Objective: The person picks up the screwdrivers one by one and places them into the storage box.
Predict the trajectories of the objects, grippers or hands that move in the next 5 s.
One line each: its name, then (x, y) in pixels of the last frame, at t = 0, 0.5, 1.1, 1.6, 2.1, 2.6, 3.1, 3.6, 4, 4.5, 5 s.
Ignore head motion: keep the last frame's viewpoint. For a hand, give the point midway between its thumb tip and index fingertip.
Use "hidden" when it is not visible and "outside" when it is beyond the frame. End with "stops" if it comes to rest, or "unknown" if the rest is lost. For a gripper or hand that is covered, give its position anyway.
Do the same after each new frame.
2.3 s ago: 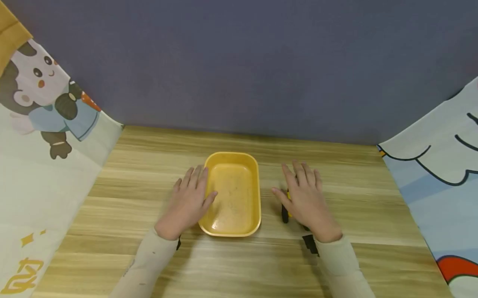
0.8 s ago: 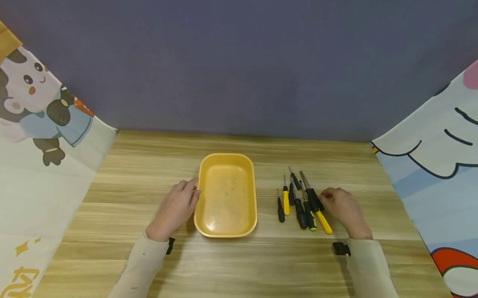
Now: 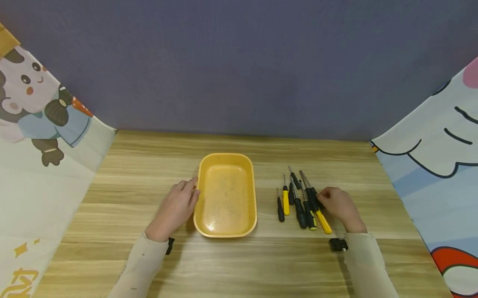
black-handled screwdriver: (314, 194) (313, 189) (288, 175) (247, 171) (225, 181) (214, 195) stops
right hand: (323, 198) (322, 194) (295, 181) (255, 178) (233, 188) (226, 190) (232, 182) (258, 187) (291, 188) (316, 194) (313, 194)

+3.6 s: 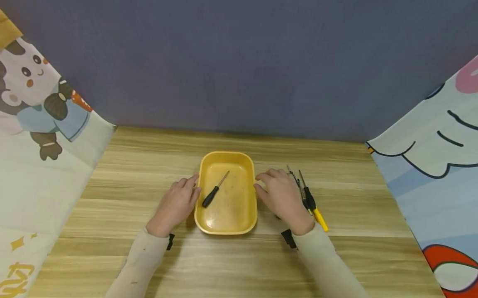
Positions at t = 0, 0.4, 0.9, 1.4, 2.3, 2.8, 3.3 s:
black-handled screwdriver: (308, 192) (308, 192) (308, 192) (308, 190) (306, 184) (282, 173) (247, 171)
right hand: (257, 184) (290, 187) (313, 192) (311, 193) (311, 190) (285, 177) (254, 176)

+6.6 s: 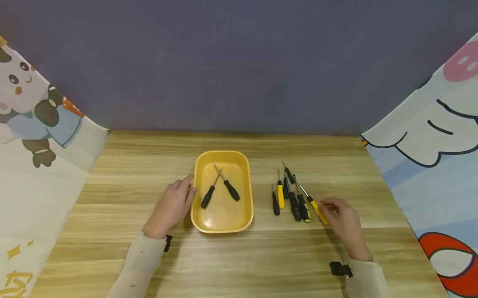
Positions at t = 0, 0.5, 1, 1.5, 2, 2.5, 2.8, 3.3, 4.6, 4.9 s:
yellow-handled screwdriver: (314, 204) (314, 205) (315, 205) (313, 199) (292, 181) (255, 167) (237, 163) (221, 170) (222, 186) (222, 186)
right hand: (324, 206) (321, 210) (320, 211) (319, 205) (297, 186) (259, 171) (241, 167) (225, 176) (224, 181) (235, 178)

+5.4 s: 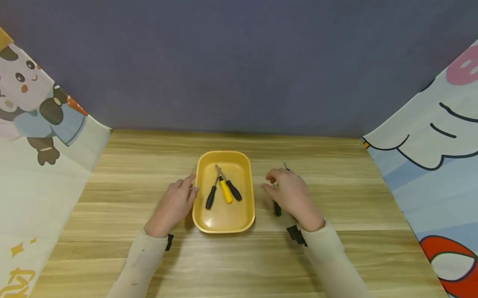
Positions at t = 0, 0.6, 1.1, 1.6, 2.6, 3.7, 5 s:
black screwdriver with yellow markings: (305, 206) (305, 206) (305, 206) (303, 203) (294, 185) (220, 173) (220, 190)
right hand: (266, 185) (298, 190) (308, 201) (305, 206) (298, 191) (224, 177) (221, 178)

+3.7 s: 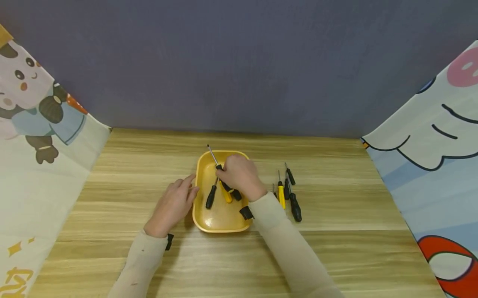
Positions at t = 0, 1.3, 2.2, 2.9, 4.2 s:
black screwdriver with yellow markings: (221, 172) (224, 188) stops
large black screwdriver: (294, 201) (294, 201) (294, 201) (295, 200) (292, 191)
right hand: (224, 177) (222, 178) (285, 191) (300, 204) (296, 196)

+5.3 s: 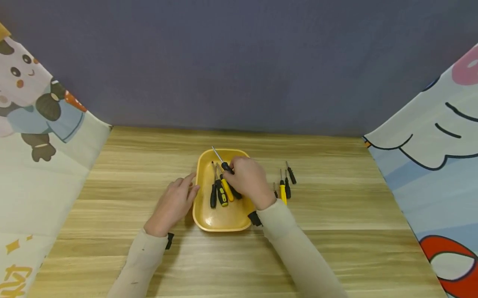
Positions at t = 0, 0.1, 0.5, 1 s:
large black screwdriver: (226, 167) (223, 168) (217, 176) (215, 182)
right hand: (229, 175) (226, 176) (220, 184) (218, 188)

